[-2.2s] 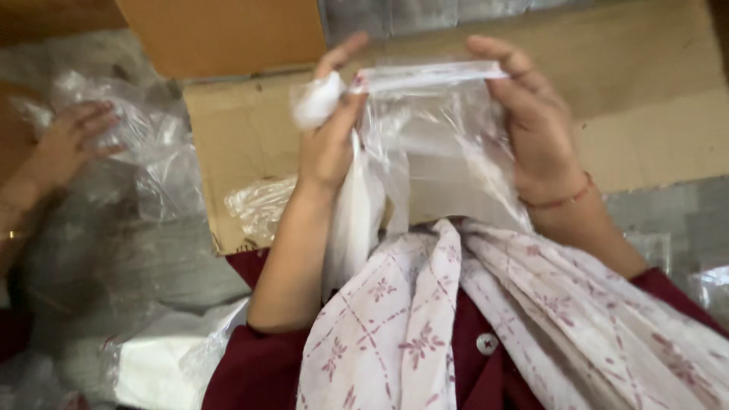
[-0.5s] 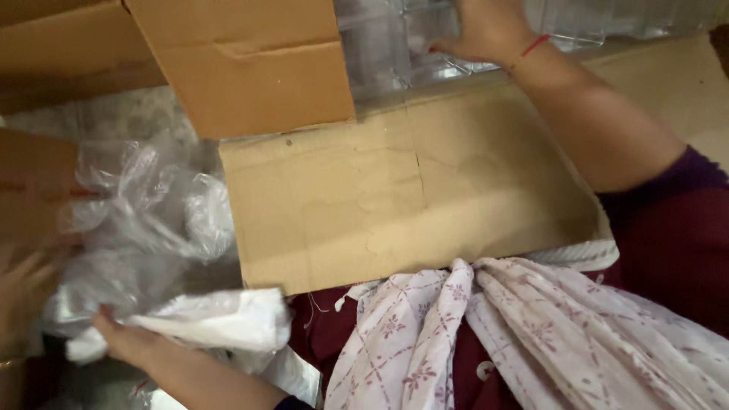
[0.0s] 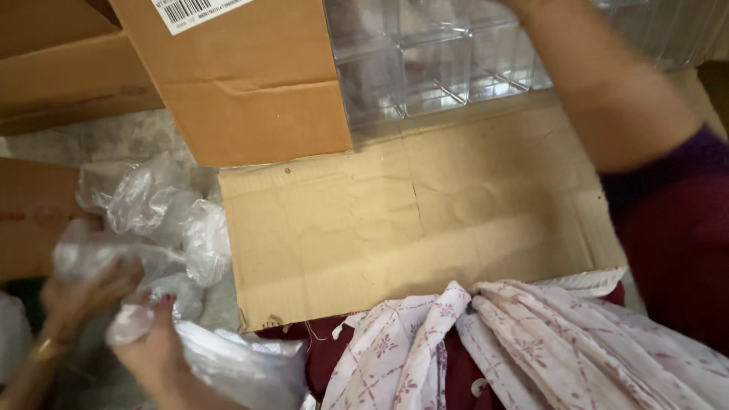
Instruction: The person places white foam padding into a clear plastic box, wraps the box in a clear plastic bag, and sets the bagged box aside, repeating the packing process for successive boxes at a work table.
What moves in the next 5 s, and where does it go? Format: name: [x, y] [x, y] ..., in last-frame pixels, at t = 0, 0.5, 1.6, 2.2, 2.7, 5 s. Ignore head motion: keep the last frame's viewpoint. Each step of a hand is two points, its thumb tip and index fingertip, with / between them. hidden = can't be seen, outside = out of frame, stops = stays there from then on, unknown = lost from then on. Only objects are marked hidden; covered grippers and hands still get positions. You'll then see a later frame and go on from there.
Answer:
bundle of white plastic bags: [211, 353] [371, 262] [369, 239] [387, 236] [369, 265] [224, 280]
clear plastic bag: hidden hidden [404, 180] [415, 179] [425, 218] [614, 54]
clear plastic box: hidden hidden [415, 136] [415, 136] [415, 136] [616, 54]
left hand: [150, 283]/[125, 247] [402, 196]/[405, 171] [370, 148]/[352, 111] [391, 159]/[371, 125] [356, 187]/[368, 192] [198, 213]/[195, 198]

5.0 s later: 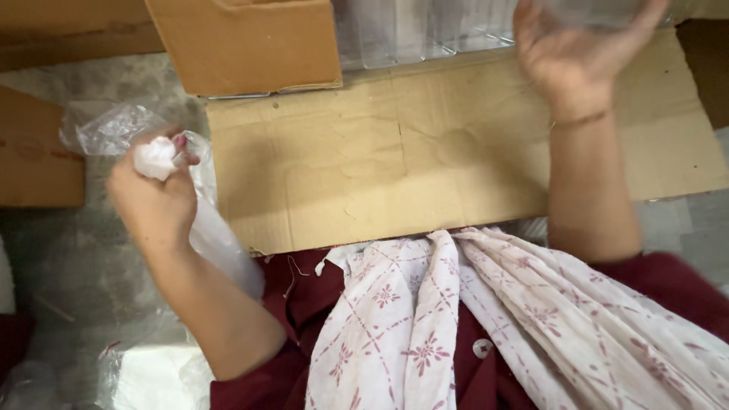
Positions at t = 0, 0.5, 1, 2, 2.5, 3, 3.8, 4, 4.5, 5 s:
bundle of white plastic bags: [205, 216] [308, 213] [340, 221] [409, 193] [413, 197] [408, 184] [371, 207] [369, 210] [367, 217] [379, 215]
clear plastic box: hidden [386, 126] [406, 117] [436, 118] [432, 121] [429, 98] [420, 126] [418, 133] [416, 145] [422, 142]
left hand: [182, 148]/[179, 133] [336, 155]/[316, 115] [368, 157]/[350, 125] [414, 139]/[388, 117] [413, 151]/[406, 145] [417, 114]/[406, 109] [375, 156]/[385, 145] [374, 161]/[378, 167] [372, 175]/[375, 166] [402, 183]/[399, 119]
right hand: outside [394, 91]/[411, 33] unknown

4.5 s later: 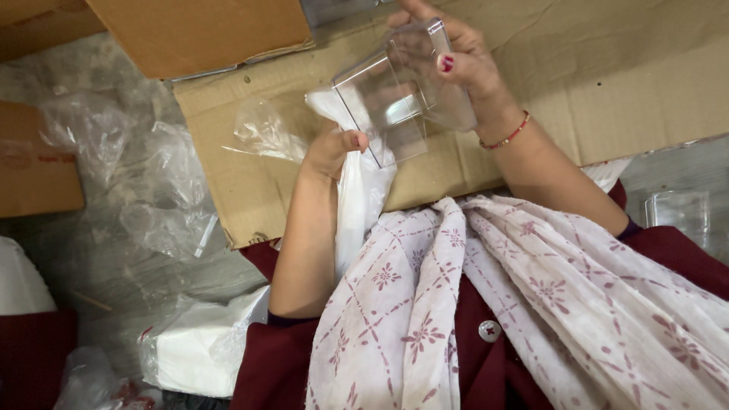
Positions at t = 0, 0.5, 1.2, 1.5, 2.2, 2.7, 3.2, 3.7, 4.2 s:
bundle of white plastic bags: [362, 182] [370, 181] [362, 185] [338, 172] [356, 150] [377, 143] [359, 147] [325, 149] [347, 171]
clear plastic box: [399, 100] [401, 98] [393, 99] [386, 66] [416, 77] stops
clear plastic bag: hidden hidden hidden hidden [385, 88] [405, 90] [404, 97] [418, 112] [430, 122]
left hand: [361, 137]/[364, 126] [389, 146]/[379, 72] [384, 145]/[365, 64] [347, 109]/[294, 48] [338, 52]/outside [379, 58]/[355, 47] [377, 41]/[378, 29] [320, 72]/[320, 53] [349, 56]/[354, 24]
right hand: [445, 64]/[411, 8] [420, 97]/[385, 26] [409, 104]/[385, 25] [393, 107]/outside [418, 31]/[419, 22] [439, 12]/[435, 8] [458, 2]/[437, 30] [529, 35]/[518, 5] [485, 37]/[463, 17]

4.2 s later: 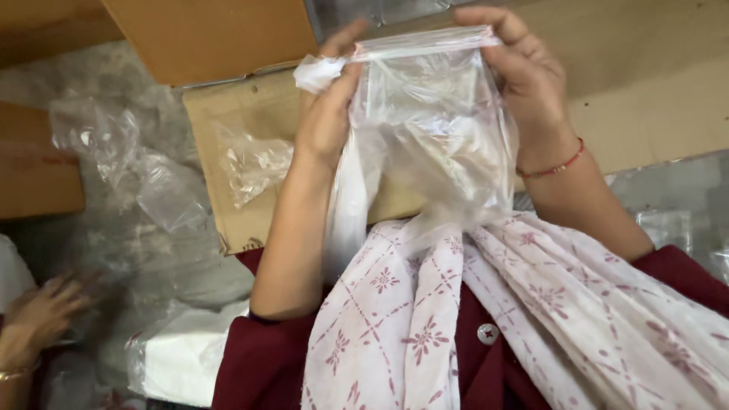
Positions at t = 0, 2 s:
bundle of white plastic bags: [351, 177] [209, 204]
clear plastic box: [421, 91] outside
clear plastic bag: [433, 131] outside
left hand: [357, 66]/[362, 36] [308, 101]/[299, 55]
right hand: [487, 52]/[467, 33] outside

